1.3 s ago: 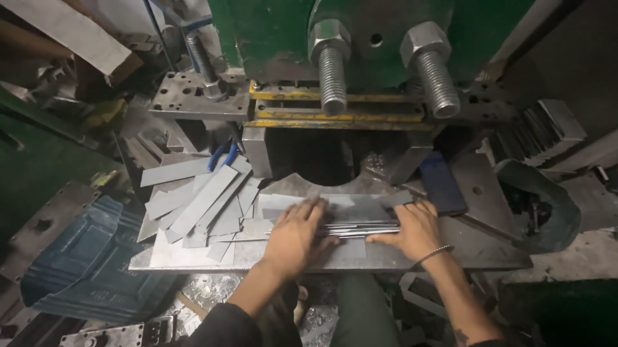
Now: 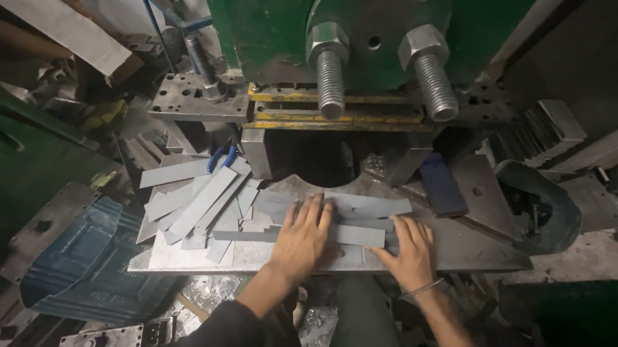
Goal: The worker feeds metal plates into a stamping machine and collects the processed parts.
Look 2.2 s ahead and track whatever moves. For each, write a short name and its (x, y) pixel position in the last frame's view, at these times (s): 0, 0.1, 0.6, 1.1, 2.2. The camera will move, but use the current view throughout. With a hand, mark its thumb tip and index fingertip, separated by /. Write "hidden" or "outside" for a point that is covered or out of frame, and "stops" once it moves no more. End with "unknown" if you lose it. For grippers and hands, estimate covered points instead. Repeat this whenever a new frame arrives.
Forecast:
left hand: (338, 247)/(324, 202) (332, 231)/(325, 207) (348, 253)/(342, 197) (330, 236)/(335, 202) (330, 266)/(330, 199)
right hand: (371, 250)/(392, 217) (376, 251)/(392, 220) (384, 255)/(390, 221) (387, 251)/(389, 212) (387, 254)/(382, 202)

